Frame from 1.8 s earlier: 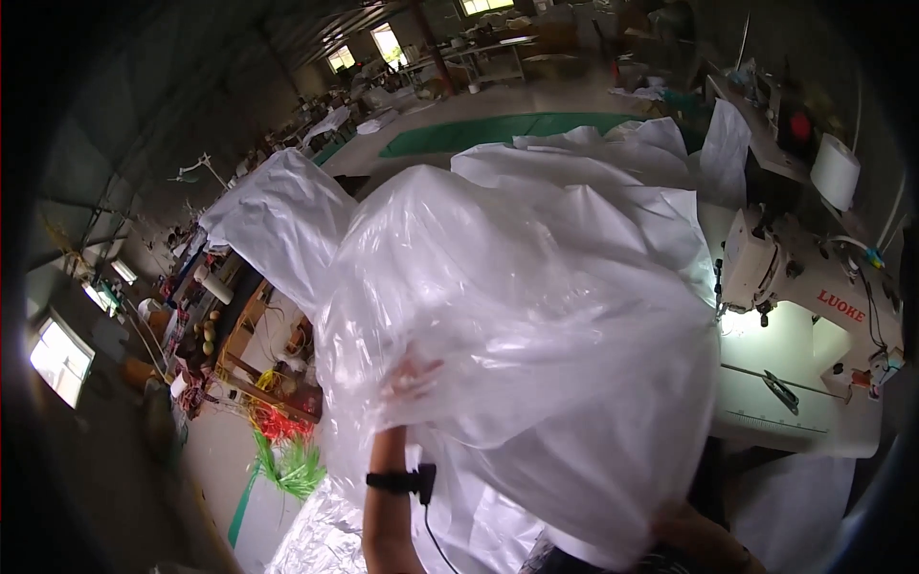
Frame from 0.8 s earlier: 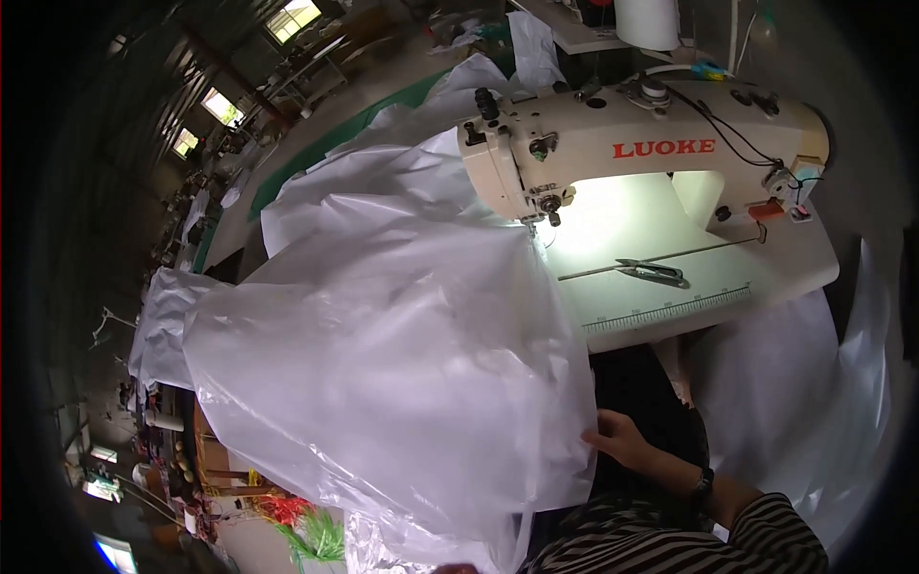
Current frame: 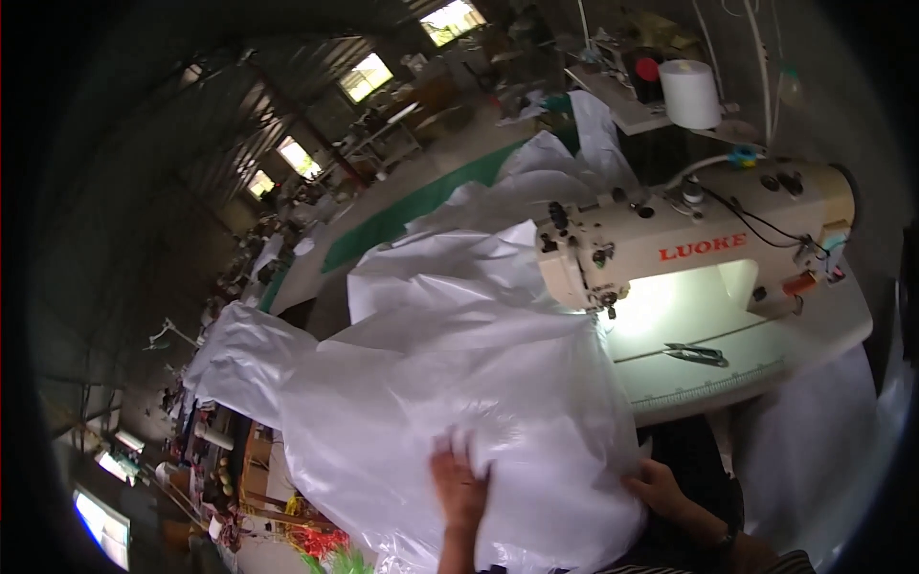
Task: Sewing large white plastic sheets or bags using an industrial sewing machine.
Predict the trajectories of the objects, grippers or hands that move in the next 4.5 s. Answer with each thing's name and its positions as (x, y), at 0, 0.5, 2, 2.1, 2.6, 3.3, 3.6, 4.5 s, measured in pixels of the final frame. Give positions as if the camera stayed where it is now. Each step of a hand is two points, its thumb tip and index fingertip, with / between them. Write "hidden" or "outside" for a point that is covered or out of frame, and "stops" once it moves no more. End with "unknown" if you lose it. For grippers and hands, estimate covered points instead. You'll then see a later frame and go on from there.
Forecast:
large white plastic bag with clear liner: (459, 409) (442, 402) (445, 392) (439, 405) (460, 410) (466, 425) (470, 425) (458, 416)
left hand: (492, 463)/(468, 434) (333, 386)/(317, 363) outside outside (605, 470)/(619, 431) (600, 392)/(604, 366) (598, 395)/(602, 369) (586, 375)/(593, 355)
right hand: (620, 484)/(620, 477) (621, 481)/(619, 474) (617, 472)/(630, 455) (637, 471)/(651, 453) (617, 498)/(615, 490) (634, 453)/(635, 440) (635, 470)/(636, 442) (609, 388)/(606, 374)

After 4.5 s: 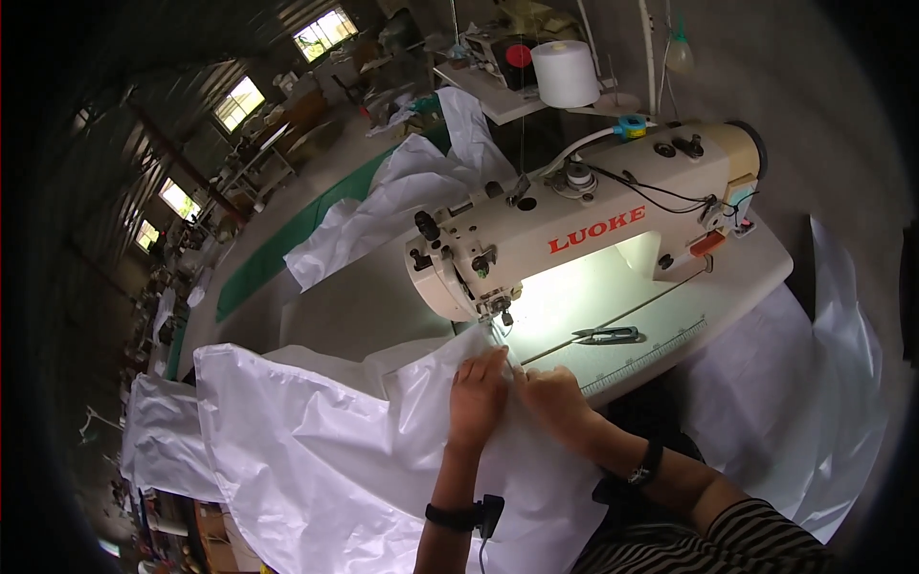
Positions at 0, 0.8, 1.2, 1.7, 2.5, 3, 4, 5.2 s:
large white plastic bag with clear liner: (381, 452) (380, 440) (386, 433) (387, 436) (388, 446) (385, 452) (382, 455) (403, 469)
left hand: (501, 380)/(503, 358) (471, 352)/(482, 334) (483, 381)/(479, 363) (412, 435)/(409, 416) (488, 549)/(486, 546) (473, 572)/(468, 569) outside (569, 566)/(574, 563)
right hand: (529, 388)/(522, 374) (509, 372)/(501, 349) (514, 373)/(508, 343) (575, 506)/(570, 482) (548, 542)/(546, 527) (551, 534)/(558, 530) (531, 515)/(538, 511) outside/(593, 571)

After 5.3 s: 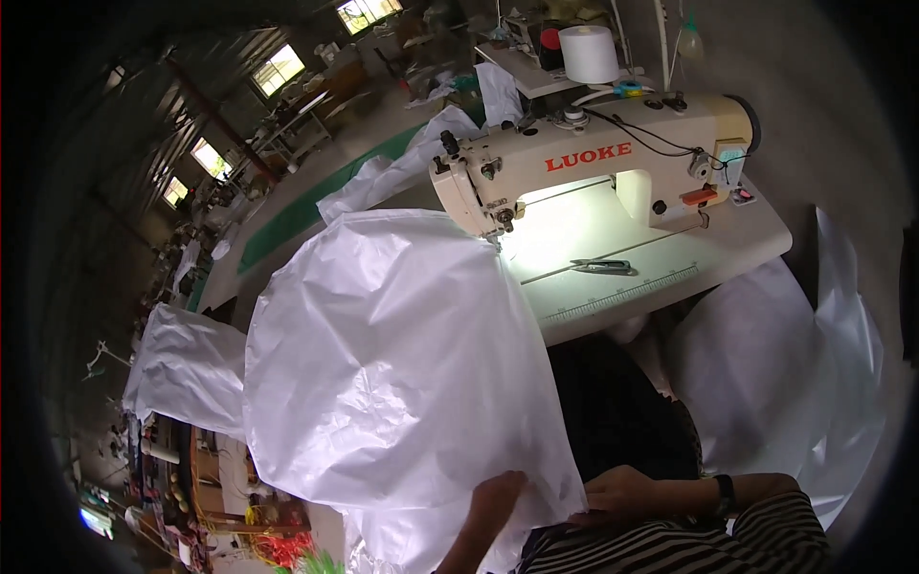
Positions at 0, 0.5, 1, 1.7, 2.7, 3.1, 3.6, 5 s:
large white plastic bag with clear liner: (402, 366) (397, 365) (390, 360) (387, 339) (359, 316) (387, 319) (402, 343) (408, 357)
left hand: (523, 486)/(525, 484) (540, 508)/(538, 500) (552, 503)/(551, 497) (522, 378)/(522, 382) (492, 296)/(492, 299) (529, 315)/(525, 312) (527, 378)/(516, 357) (511, 464)/(502, 458)
right hand: (574, 526)/(570, 508) (554, 533)/(551, 521) (515, 392)/(521, 351) (523, 335)/(525, 318) (419, 331)/(413, 324) (472, 355)/(463, 353) (565, 423)/(557, 418) (539, 466)/(543, 459)

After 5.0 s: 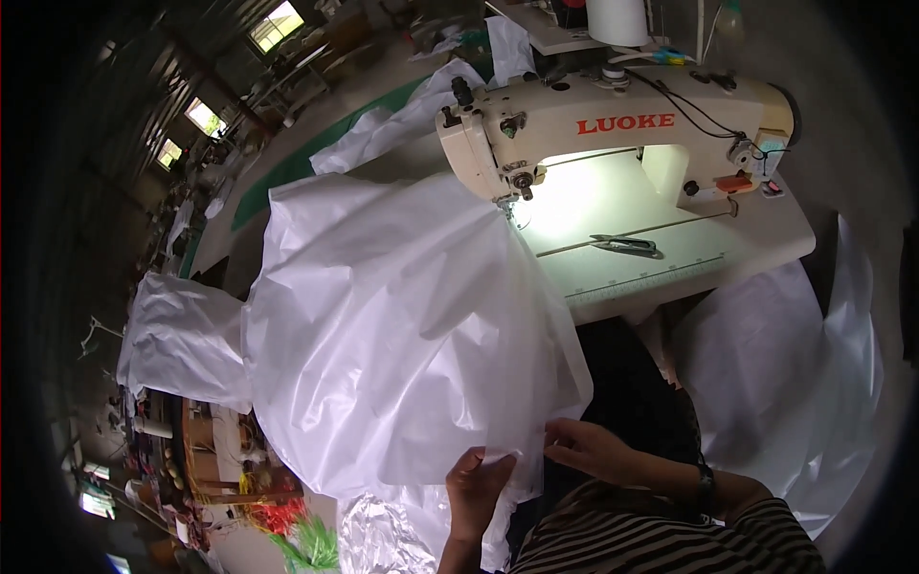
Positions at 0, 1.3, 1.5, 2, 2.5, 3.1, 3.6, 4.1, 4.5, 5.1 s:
large white plastic bag with clear liner: (402, 337) (411, 336) (410, 334) (404, 337) (398, 338) (396, 334) (399, 321) (388, 320) stops
left hand: (513, 460)/(504, 453) (507, 467)/(503, 468) (524, 474)/(521, 473) (521, 479)/(526, 469) (547, 473)/(550, 465) (569, 467)/(572, 459) (563, 430)/(570, 419) (511, 241)/(511, 233) (510, 246)/(512, 241) (507, 281)/(510, 252)
right hand: (542, 461)/(546, 452) (499, 470)/(488, 465) (521, 523)/(512, 521) (551, 453)/(565, 451) (569, 490)/(584, 483) (563, 420)/(544, 404) (569, 376)/(573, 339) (568, 386)/(569, 338) (572, 388)/(567, 341) (560, 389)/(548, 348)

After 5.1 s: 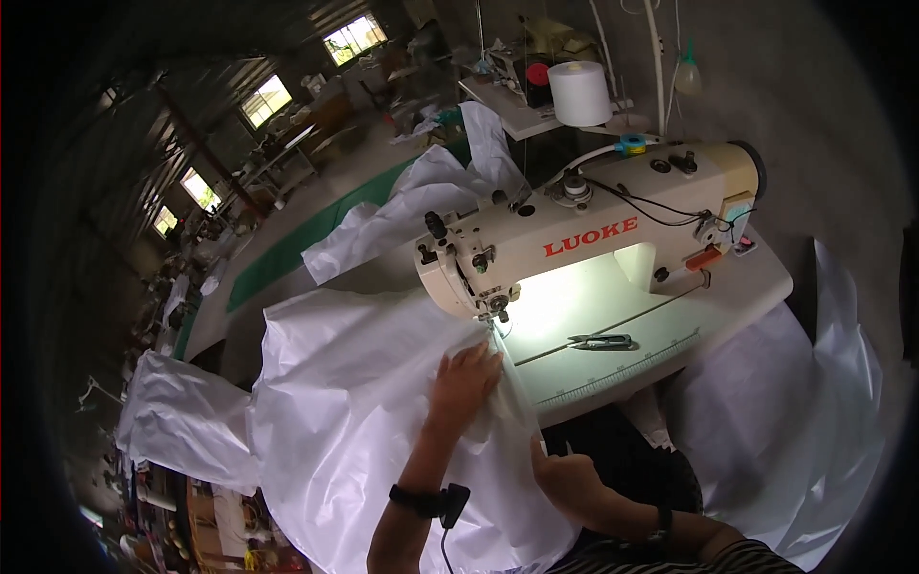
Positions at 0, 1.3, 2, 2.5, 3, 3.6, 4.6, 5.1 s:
large white plastic bag with clear liner: (388, 430) (394, 428) (385, 419) (379, 414) (388, 425) (393, 422) (374, 413) (376, 412)
left hand: (496, 383)/(496, 356) (479, 393)/(496, 366) (444, 372)/(433, 346) (519, 434)/(508, 422) (531, 448)/(524, 446) (484, 510)/(438, 503) (378, 427)/(374, 418) (389, 434)/(386, 422)
right hand: (553, 475)/(538, 441) (539, 449)/(531, 418) (531, 424)/(523, 392) (521, 381)/(513, 355) (495, 489)/(488, 472) (555, 447)/(554, 415) (507, 377)/(500, 346) (517, 378)/(508, 353)

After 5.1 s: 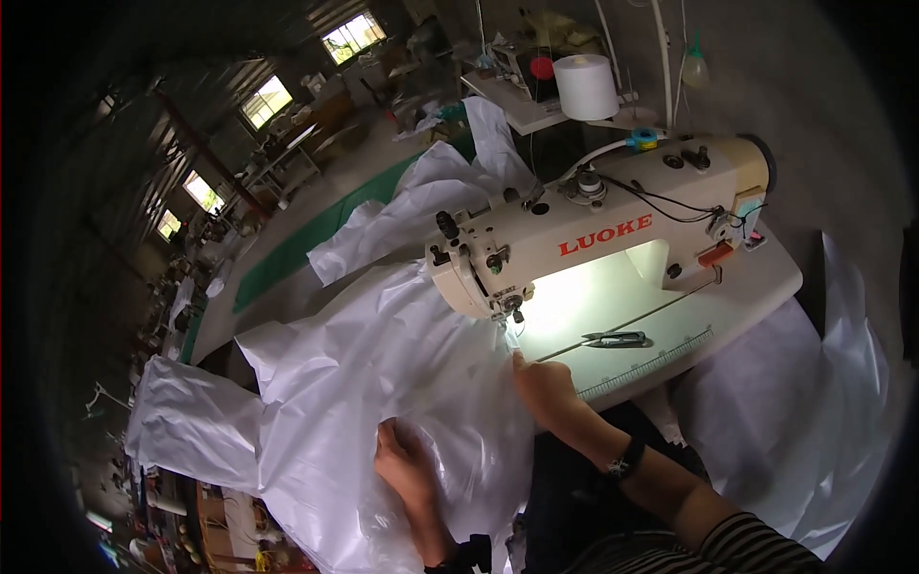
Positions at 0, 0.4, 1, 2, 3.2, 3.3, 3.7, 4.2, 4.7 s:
large white plastic bag with clear liner: (388, 416) (386, 419) (382, 411) (382, 431) (305, 438) (296, 443) (297, 469) (329, 452) (333, 455)
left hand: (401, 438)/(398, 426) (485, 428)/(492, 400) (507, 390)/(521, 362) (503, 523)/(494, 511) (236, 545)/(231, 539) (264, 570)/(250, 571) outside (427, 542)/(409, 529) (445, 527)/(450, 502)
right hand: (529, 378)/(519, 353) (528, 376)/(524, 356) (534, 310)/(530, 311) (518, 457)/(507, 453) (406, 472)/(382, 472) (373, 490)/(355, 494) (357, 467)/(349, 465) (460, 435)/(446, 435) (456, 511)/(439, 514)

